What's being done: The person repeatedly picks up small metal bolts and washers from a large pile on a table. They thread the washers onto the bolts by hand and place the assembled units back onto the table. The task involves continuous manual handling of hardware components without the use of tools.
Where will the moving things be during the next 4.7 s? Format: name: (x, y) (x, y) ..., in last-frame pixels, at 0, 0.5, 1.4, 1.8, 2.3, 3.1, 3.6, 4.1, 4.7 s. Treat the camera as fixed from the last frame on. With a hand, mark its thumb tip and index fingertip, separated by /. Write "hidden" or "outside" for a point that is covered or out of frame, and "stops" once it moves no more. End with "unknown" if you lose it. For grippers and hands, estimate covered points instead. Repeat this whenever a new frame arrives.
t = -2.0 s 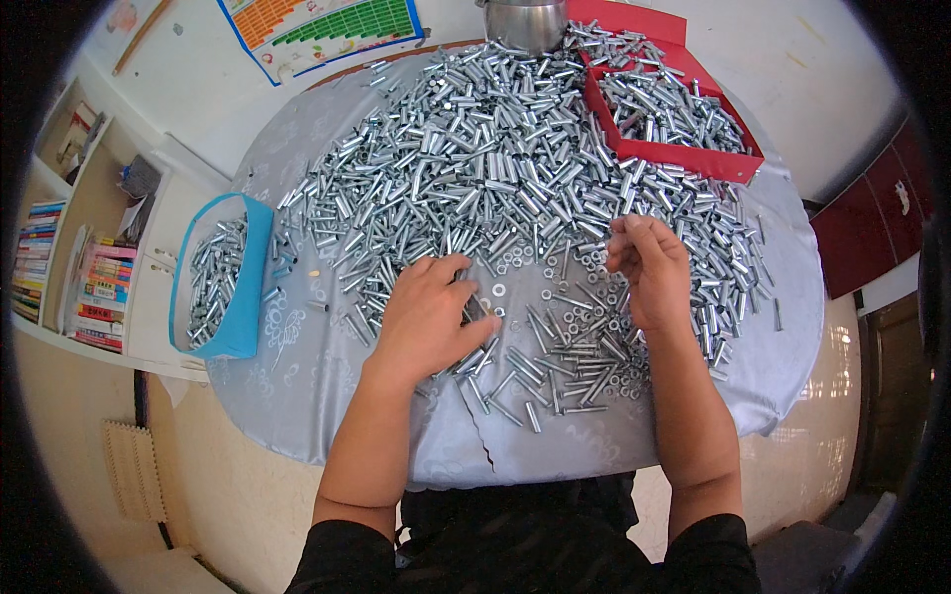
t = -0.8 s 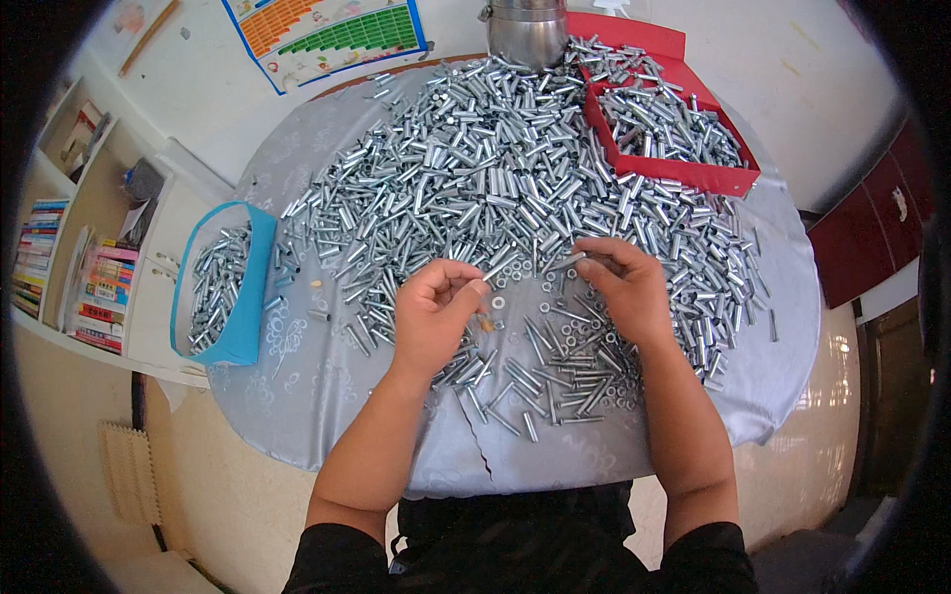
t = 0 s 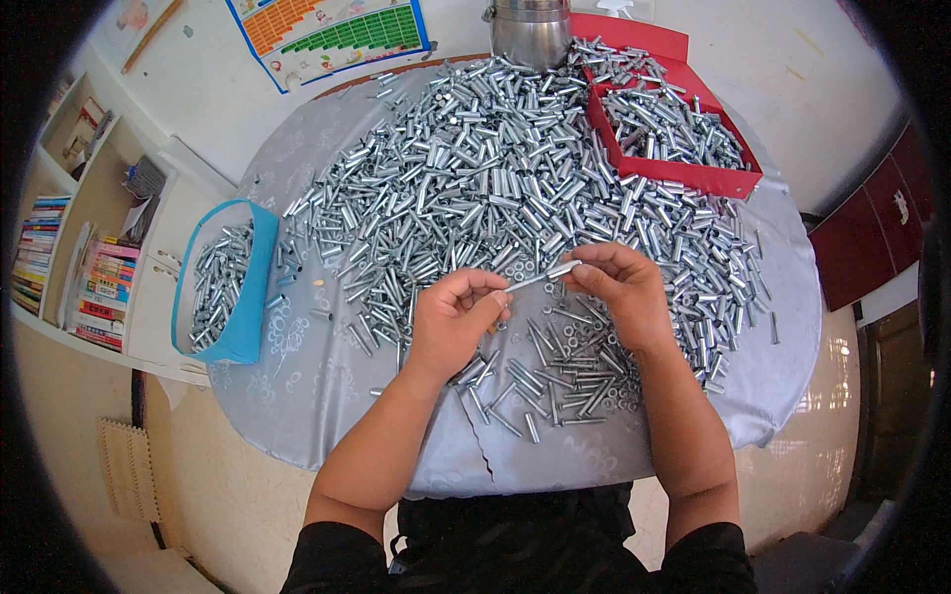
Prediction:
silver metal sleeve: (563, 269) (537, 289) (517, 283) (515, 282) (513, 279) (524, 286) (536, 295) (524, 281) (524, 283)
flat metal washer: hidden hidden hidden hidden (560, 307) (545, 287) (551, 292) (537, 279) (539, 281)
left hand: (501, 298)/(505, 286) (520, 308)/(523, 285) (499, 287)/(499, 273) (496, 285)/(496, 272) (494, 284)/(495, 274) (503, 290)/(503, 279) (518, 304)/(518, 293) (502, 288)/(502, 278) (503, 288)/(505, 279)
right hand: (580, 269)/(575, 256) (558, 295)/(553, 285) (561, 299)/(559, 284) (567, 298)/(564, 282) (573, 308)/(568, 301) (556, 297)/(556, 291) (555, 302)/(556, 286) (569, 293)/(569, 282) (567, 301)/(571, 287)

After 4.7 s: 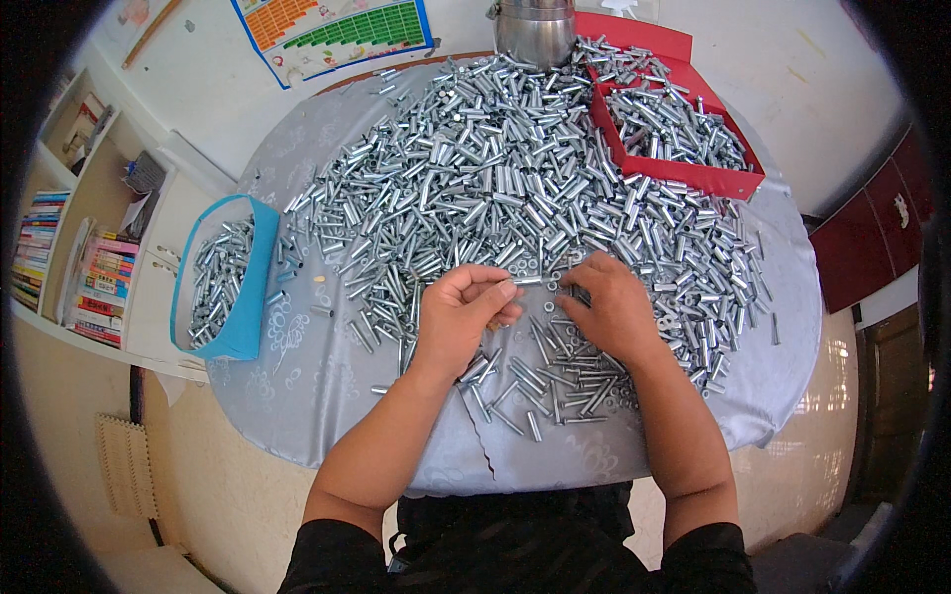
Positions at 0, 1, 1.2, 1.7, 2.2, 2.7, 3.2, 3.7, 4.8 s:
right hand: (570, 300)/(573, 285) (570, 291)/(572, 286) (569, 288)/(572, 280) (563, 282)/(562, 279) (555, 290)/(556, 279) (565, 293)/(561, 280) (558, 286)/(560, 275) (558, 290)/(556, 270) (561, 285)/(563, 291)

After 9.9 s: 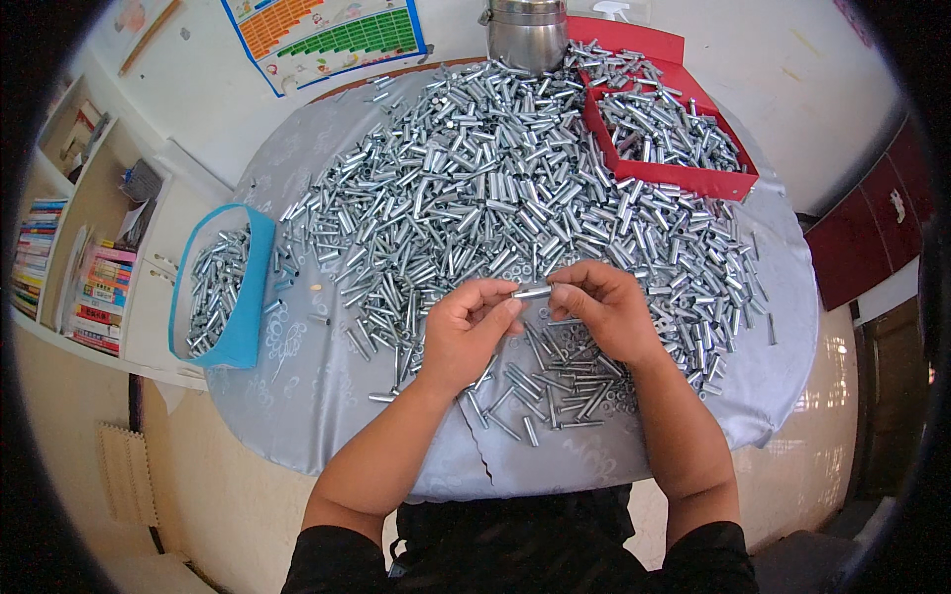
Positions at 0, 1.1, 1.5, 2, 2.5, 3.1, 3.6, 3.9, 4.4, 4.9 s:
left hand: (512, 304)/(514, 289) (478, 281)/(486, 271) (452, 271)/(455, 262) (472, 281)/(472, 269) (492, 303)/(495, 284) (500, 320)/(501, 304) (473, 303)/(487, 284) (479, 303)/(489, 285) (475, 299)/(490, 285) (504, 318)/(507, 306)
right hand: (557, 294)/(552, 285) (631, 236)/(604, 231) (620, 243)/(601, 253) (599, 256)/(591, 261) (599, 255)/(589, 262) (596, 256)/(587, 263) (596, 255)/(588, 263) (605, 250)/(596, 258) (628, 238)/(617, 248) (602, 259)/(604, 249)

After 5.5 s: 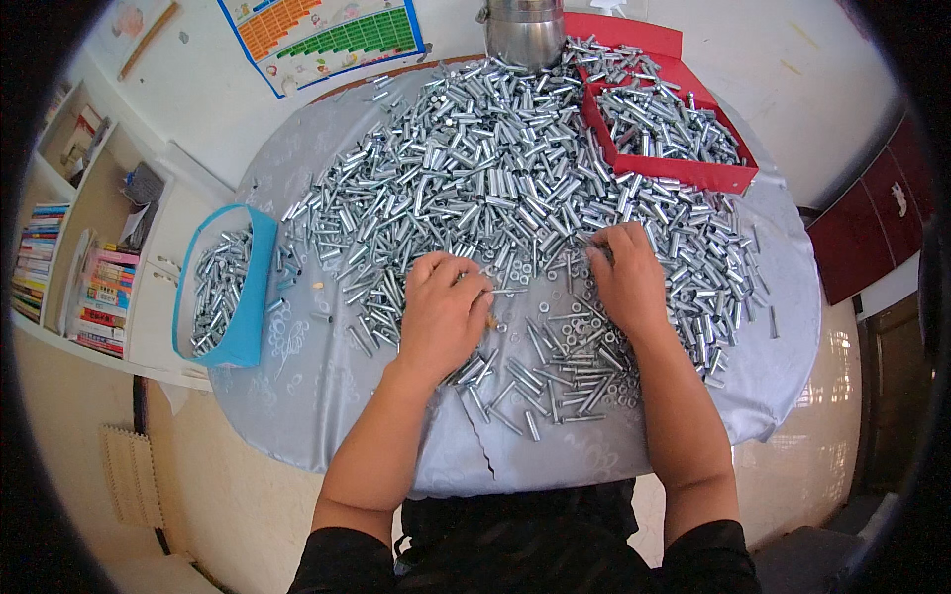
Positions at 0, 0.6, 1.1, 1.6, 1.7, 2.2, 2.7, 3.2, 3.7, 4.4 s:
silver threaded bolt: hidden (511, 281) (514, 283) (519, 286) (522, 288) (513, 286) (484, 257) (501, 272) (511, 285) (518, 297)
silver metal sleeve: (588, 244) (549, 277) (543, 279) (546, 280) (533, 286) (519, 288) (484, 257) (501, 272) (510, 285) (513, 297)
flat metal washer: hidden hidden hidden hidden hidden hidden (506, 314) (538, 274) (533, 281) (529, 294)
left hand: (484, 298)/(486, 286) (493, 289)/(493, 281) (496, 293)/(496, 286) (499, 295)/(500, 285) (503, 299)/(505, 287) (505, 297)/(509, 277) (468, 267)/(472, 258) (486, 284)/(489, 272) (495, 296)/(498, 283) (494, 305)/(499, 292)
right hand: (597, 253)/(602, 241) (567, 286)/(567, 274) (564, 289)/(563, 275) (565, 292)/(558, 273) (560, 297)/(553, 278) (545, 300)/(543, 292) (521, 317)/(518, 311) (546, 283)/(550, 276) (542, 290)/(541, 281) (542, 299)/(543, 272)

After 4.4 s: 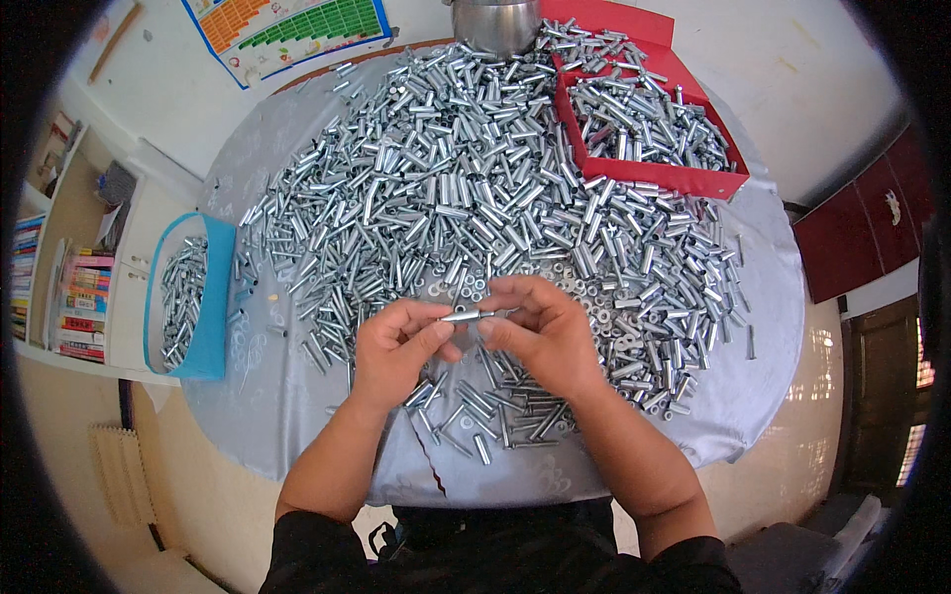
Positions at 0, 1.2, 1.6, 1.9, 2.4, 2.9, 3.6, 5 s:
silver threaded bolt: (468, 316) (467, 295) (473, 298) (476, 300) (471, 300) (458, 289) (468, 297) (477, 306)
silver metal sleeve: (464, 316) (467, 295) (473, 298) (476, 300) (471, 300) (458, 289) (468, 297) (477, 306)
flat metal washer: (480, 313) (484, 291) (487, 295) (490, 299) (487, 297) (473, 284) (484, 293) (494, 305)
small lock washer: hidden (519, 287) (501, 293) (496, 298) (491, 299) (476, 284) (487, 293) (497, 305)
left hand: (443, 326)/(448, 311) (450, 307)/(454, 294) (454, 310)/(458, 295) (457, 313)/(462, 298) (453, 312)/(458, 294) (441, 302)/(443, 287) (451, 309)/(455, 293) (457, 318)/(464, 301)
right hand: (492, 322)/(495, 291) (527, 296)/(526, 292) (509, 303)/(512, 296) (508, 308)/(505, 291) (504, 310)/(497, 297) (505, 324)/(508, 311) (507, 304)/(510, 287) (516, 297)/(512, 298)

